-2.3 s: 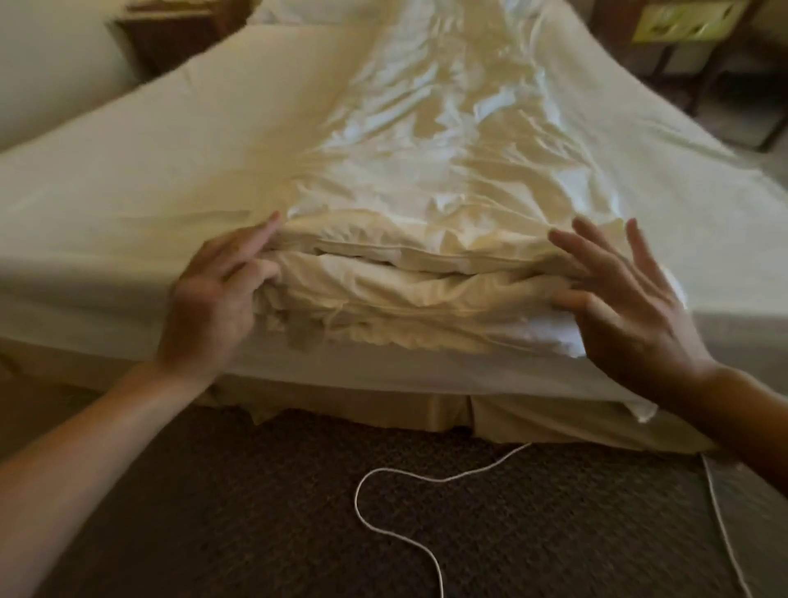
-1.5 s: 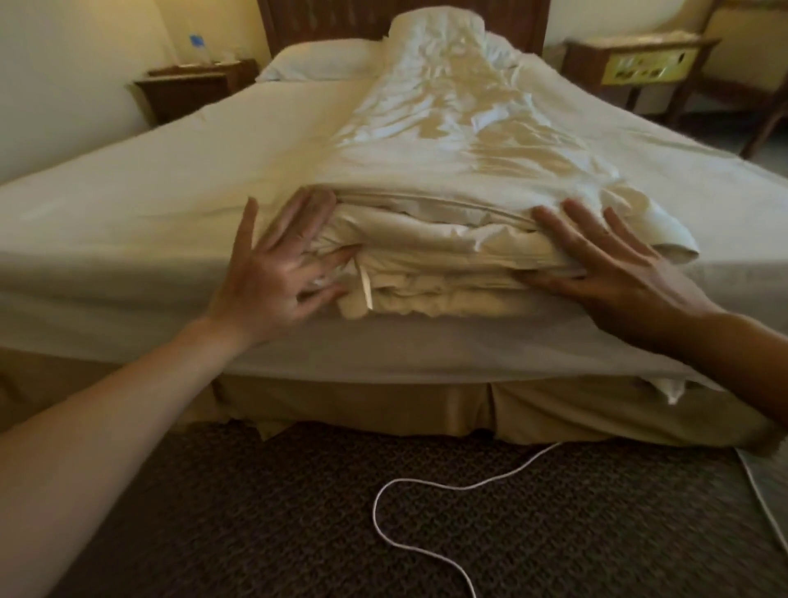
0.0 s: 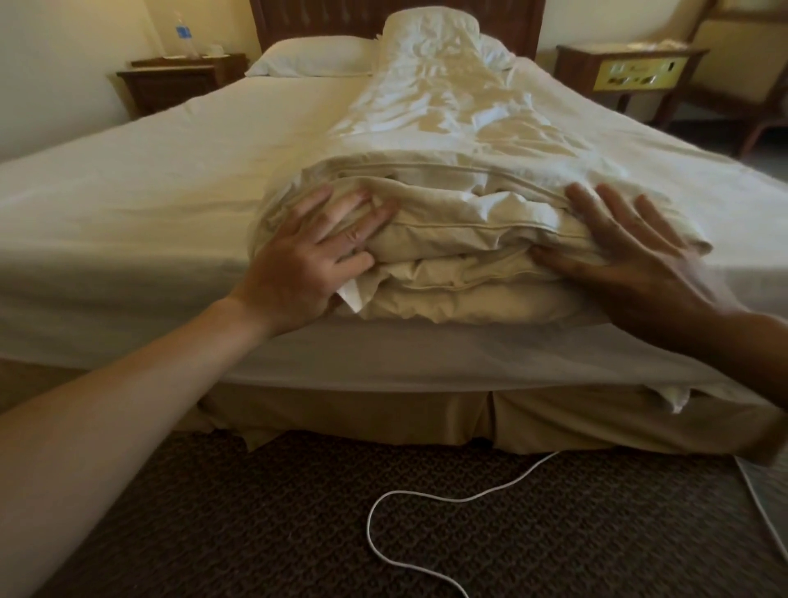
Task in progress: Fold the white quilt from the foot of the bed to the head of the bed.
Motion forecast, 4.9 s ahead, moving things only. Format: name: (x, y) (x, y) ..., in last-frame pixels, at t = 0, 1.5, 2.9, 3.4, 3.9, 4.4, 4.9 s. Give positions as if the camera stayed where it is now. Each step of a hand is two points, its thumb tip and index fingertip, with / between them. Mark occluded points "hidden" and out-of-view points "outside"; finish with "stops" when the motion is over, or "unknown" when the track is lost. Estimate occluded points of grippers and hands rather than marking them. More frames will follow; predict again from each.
white quilt: (449, 173) (447, 174) (452, 188) (445, 205) (445, 108) stops
left hand: (363, 257)/(358, 257) (340, 276)/(324, 258) (352, 221)/(328, 205) (360, 261)/(326, 222) (448, 77)/(356, 70) (394, 71)/(258, 100) (533, 358)/(475, 389)
right hand: (592, 277)/(546, 240) (571, 294)/(571, 260) (550, 216)/(532, 198) (514, 283)/(533, 233) (654, 43)/(575, 20) outside (366, 287)/(271, 329)

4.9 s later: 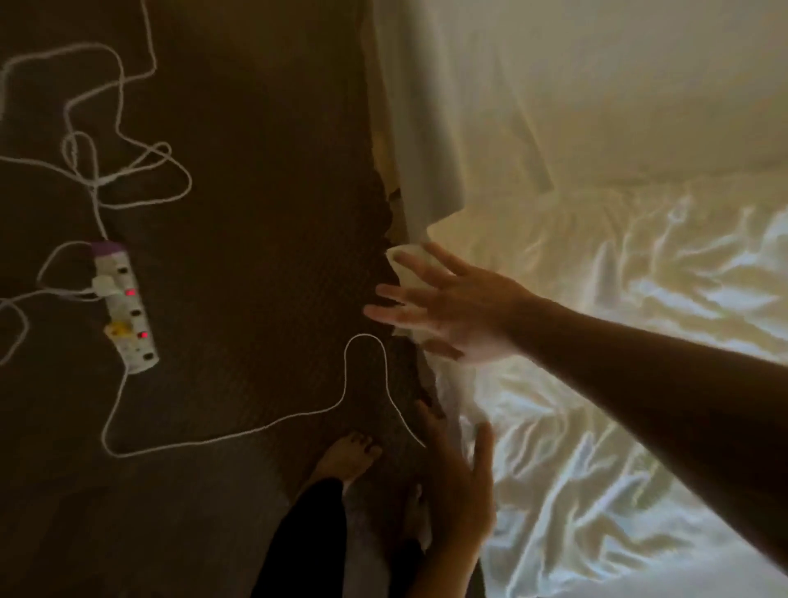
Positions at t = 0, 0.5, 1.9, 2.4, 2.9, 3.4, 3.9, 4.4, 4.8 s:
white quilt: (628, 395) (599, 401) hidden hidden hidden outside outside outside outside
left hand: (464, 455)/(434, 409) (421, 462)/(408, 448) unknown
right hand: (426, 348)/(369, 305) (427, 378)/(378, 344) unknown

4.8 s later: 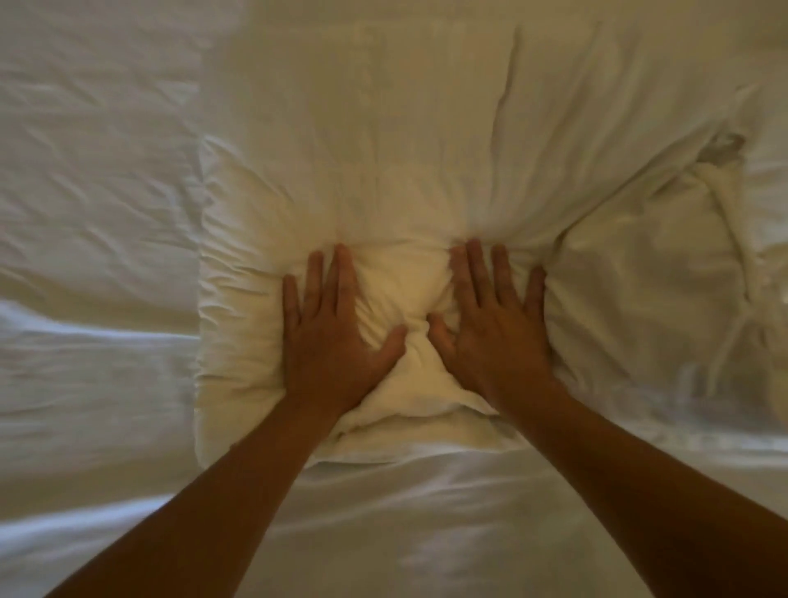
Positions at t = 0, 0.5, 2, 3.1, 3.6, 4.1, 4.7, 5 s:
white quilt: (480, 240) (510, 248) (456, 252) (456, 260) (506, 262) (519, 255) (550, 255) (747, 211)
left hand: (395, 324)/(334, 254) (442, 332)/(394, 258) (396, 148)/(360, 87) (373, 118)/(333, 81) (445, 322)/(419, 260) (383, 373)/(341, 314) (396, 378)/(343, 310) (676, 530)/(648, 296)
right hand: (436, 315)/(465, 247) (561, 322)/(626, 240) (429, 160)/(463, 86) (525, 119)/(559, 74) (481, 321)/(486, 267) (584, 342)/(617, 278) (576, 352)/(603, 295) outside

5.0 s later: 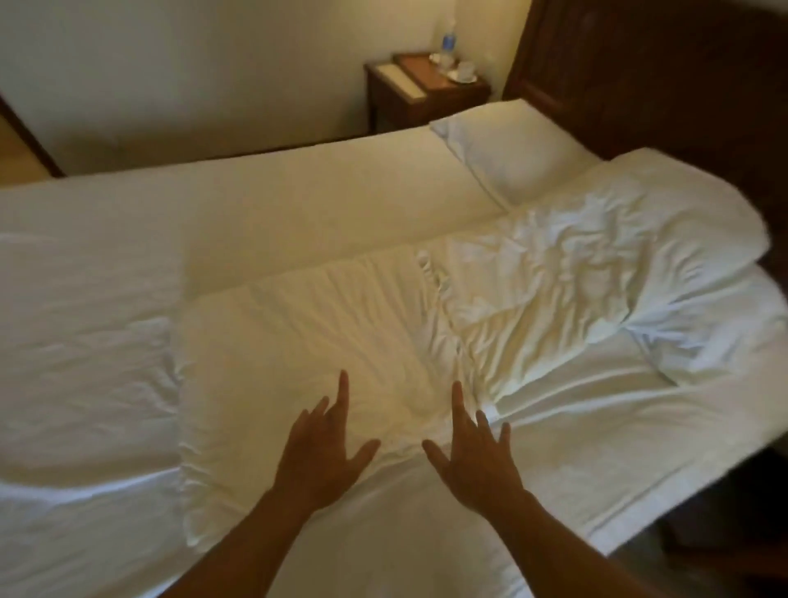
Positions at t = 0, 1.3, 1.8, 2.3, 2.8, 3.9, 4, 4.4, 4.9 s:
white quilt: (449, 327) (449, 327) (449, 327) (449, 327) (672, 232) (673, 233) (678, 227) (676, 203) (517, 274)
left hand: (380, 441)/(341, 372) outside outside outside/(761, 140) (721, 190)/(719, 171) (710, 187)/(689, 178) (715, 179)/(694, 172) (691, 136)/(677, 112) (507, 208)/(479, 192)
right hand: (424, 438)/(463, 383) outside outside outside (712, 221)/(738, 222) (715, 223)/(745, 214) (723, 216)/(759, 201) (712, 174)/(762, 143) (534, 268)/(570, 205)

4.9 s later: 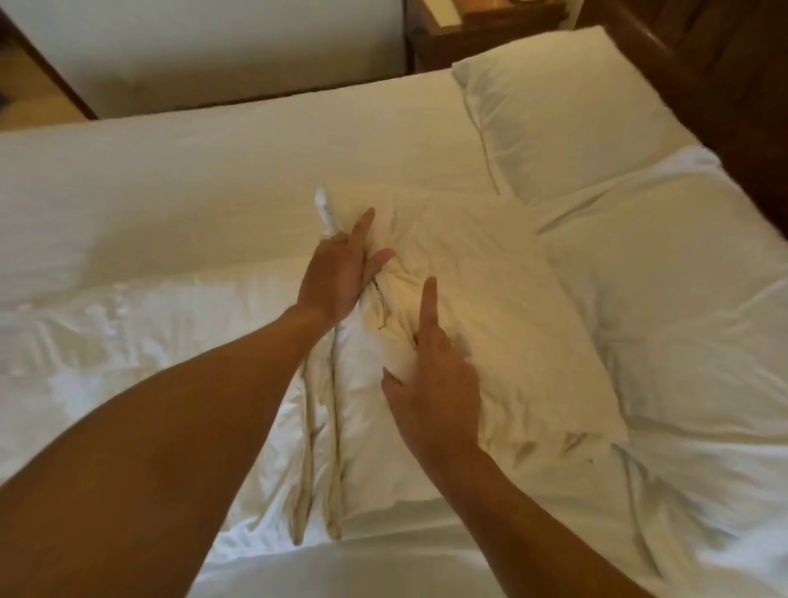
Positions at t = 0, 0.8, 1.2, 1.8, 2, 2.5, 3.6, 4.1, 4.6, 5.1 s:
white quilt: (357, 370) (328, 377) (358, 363) (376, 359) (377, 362) (377, 362) (392, 344) (399, 343) (385, 354) (405, 370)
left hand: (391, 248)/(367, 212) (377, 370)/(346, 334) (411, 394)/(381, 355) (415, 386)/(382, 355) (426, 383)/(411, 355) (435, 356)/(410, 317) (400, 276)/(367, 247) (399, 271)/(372, 241) (377, 346)/(336, 319) (388, 343)/(342, 310)
right hand: (381, 369)/(444, 280) (450, 384)/(467, 320) (469, 397)/(493, 336) (456, 390)/(482, 341) (451, 385)/(455, 341) (454, 349)/(446, 319) (444, 266)/(469, 232) (458, 262)/(480, 230) (499, 341)/(533, 313) (509, 346)/(549, 312)

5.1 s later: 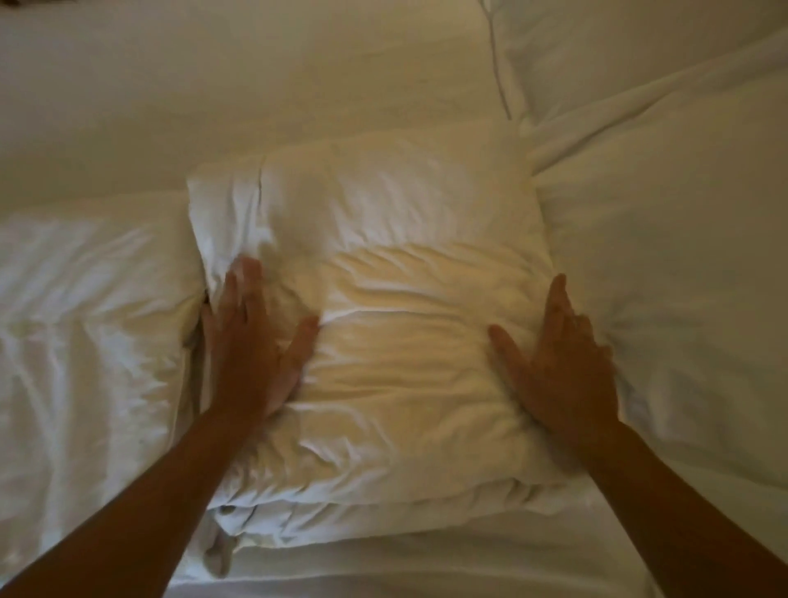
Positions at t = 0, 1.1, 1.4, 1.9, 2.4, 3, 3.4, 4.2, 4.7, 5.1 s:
white quilt: (332, 358) (450, 299) (447, 316) (411, 329) outside hidden outside outside outside outside
left hand: (311, 316)/(247, 264) (548, 247)/(556, 213) (550, 240)/(561, 213) (574, 233)/(553, 186) outside outside outside outside outside outside
right hand: (494, 328)/(561, 278) (525, 357)/(614, 338) (523, 357)/(605, 338) (532, 365)/(658, 327) unknown

